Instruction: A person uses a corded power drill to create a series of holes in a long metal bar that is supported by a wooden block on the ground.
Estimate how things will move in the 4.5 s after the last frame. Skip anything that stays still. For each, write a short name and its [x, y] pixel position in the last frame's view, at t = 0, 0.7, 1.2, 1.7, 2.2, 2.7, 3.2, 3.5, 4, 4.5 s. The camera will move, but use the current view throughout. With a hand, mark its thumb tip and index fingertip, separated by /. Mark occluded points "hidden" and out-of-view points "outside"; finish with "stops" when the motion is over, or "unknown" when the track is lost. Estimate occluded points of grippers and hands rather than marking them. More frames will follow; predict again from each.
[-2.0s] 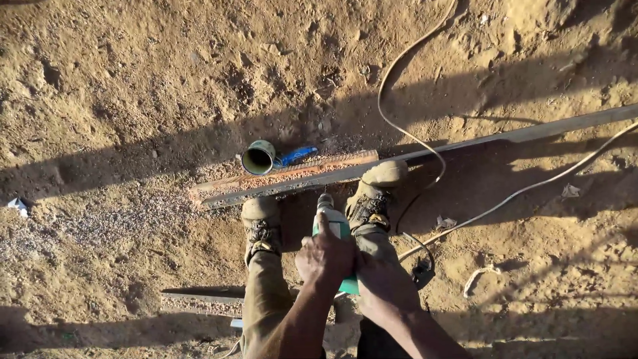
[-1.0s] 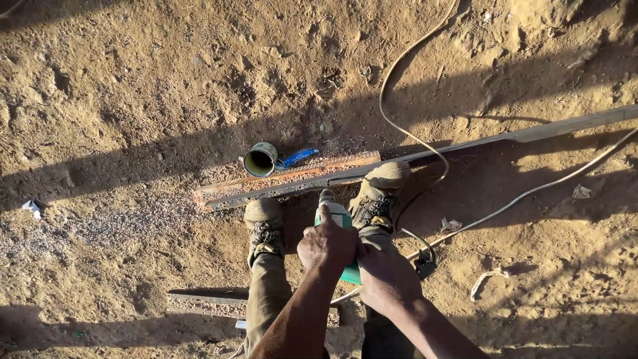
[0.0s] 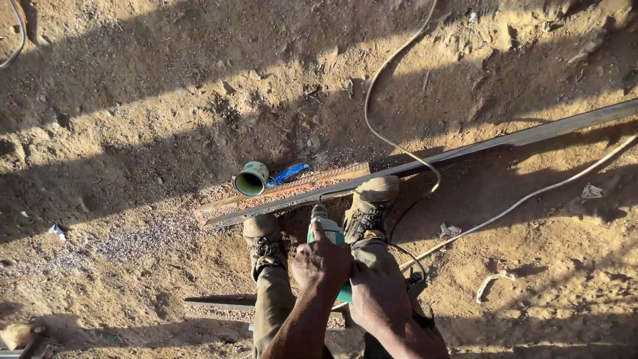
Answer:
left hand: [341, 248]/[311, 221] [340, 246]/[306, 228] [340, 253]/[306, 231] [338, 249]/[305, 227] [338, 243]/[304, 223] [341, 242]/[305, 221] [339, 246]/[307, 223] [337, 244]/[305, 222] [334, 241]/[304, 221] [331, 229]/[310, 218]
right hand: [357, 291]/[344, 265] [351, 297]/[349, 277] [357, 299]/[351, 265] [359, 297]/[353, 272] [359, 293]/[355, 274] [355, 295]/[351, 270] [353, 293]/[347, 261] [353, 295]/[348, 267] [352, 289]/[346, 264] [355, 276]/[346, 258]

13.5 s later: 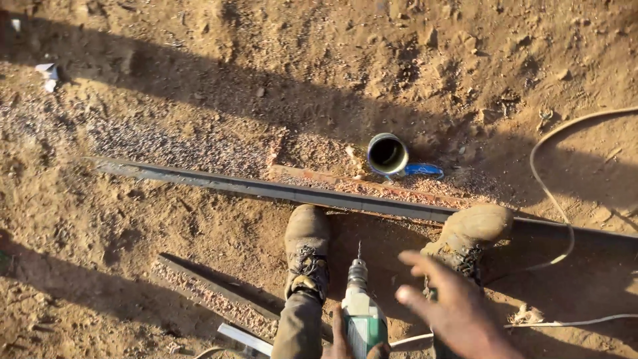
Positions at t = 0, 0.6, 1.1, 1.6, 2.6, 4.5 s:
green corded power drill: hidden [242, 272] [254, 264] [264, 243] [263, 235] [266, 227]
right hand: [410, 282]/[414, 250] [260, 330]/[272, 272] [259, 328]/[277, 269] [268, 312]/[284, 280] [258, 308]/[270, 282] [255, 311]/[271, 280]

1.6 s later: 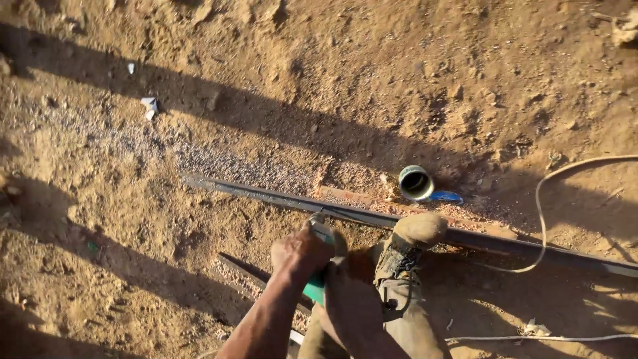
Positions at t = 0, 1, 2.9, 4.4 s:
green corded power drill: [319, 249] [313, 242] [315, 237] [320, 234]
left hand: [328, 236]/[313, 243] [333, 245]/[312, 217] [323, 249]/[309, 216] [335, 239]/[317, 216]
right hand: [320, 298]/[332, 277] [307, 297]/[316, 279] [306, 299]/[318, 277] [316, 286]/[318, 275]

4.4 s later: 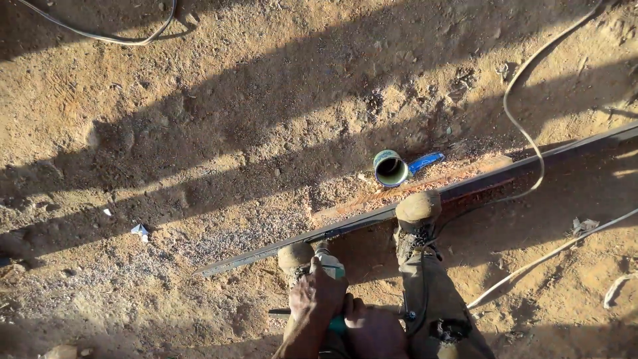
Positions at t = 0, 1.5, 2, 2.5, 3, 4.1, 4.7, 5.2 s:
green corded power drill: [330, 272] [328, 279] [330, 290] [350, 323] [360, 290] [362, 276] [369, 268] [371, 273]
left hand: [342, 276]/[318, 261] [338, 287]/[317, 270] [339, 288]/[318, 271] [364, 327]/[339, 302] [376, 293]/[347, 271] [383, 280]/[352, 260] [388, 260]/[359, 244] [388, 276]/[357, 249]
right hand: [352, 318]/[350, 305] [355, 301]/[354, 297] [355, 307]/[354, 307] outside/[372, 353] [395, 342]/[380, 315] [390, 331]/[382, 305] [396, 323]/[395, 312] [393, 319]/[393, 314]

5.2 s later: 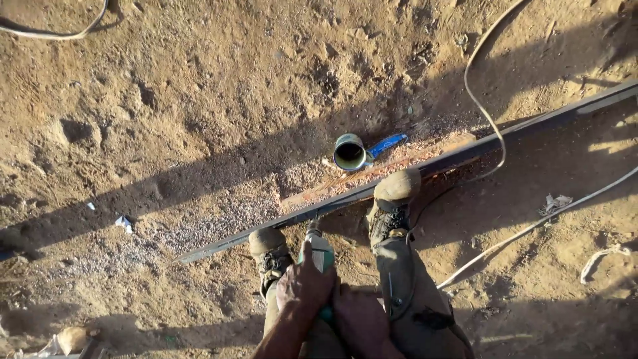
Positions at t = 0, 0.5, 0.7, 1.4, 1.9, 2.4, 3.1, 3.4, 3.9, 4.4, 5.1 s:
green corded power drill: [319, 259] [323, 245] [322, 244] [318, 245] [318, 246] [319, 244] [319, 244] [320, 244] [322, 245] [319, 261] [340, 259]
left hand: [331, 262]/[306, 237] [336, 251]/[311, 231] [334, 250]/[309, 229] [330, 254]/[306, 231] [330, 256]/[305, 231] [330, 256]/[308, 232] [331, 254]/[308, 229] [331, 255]/[307, 229] [335, 247]/[314, 220] [332, 263]/[316, 240] [352, 264]/[329, 235]
right hand: [340, 302]/[342, 297] [344, 293]/[345, 276] [341, 291]/[344, 277] [338, 293]/[341, 281] [339, 295]/[339, 275] [339, 293]/[340, 274] [340, 291]/[341, 277] [340, 291]/[340, 274] [339, 278]/[339, 264] [337, 309]/[334, 276] [368, 312]/[356, 281]

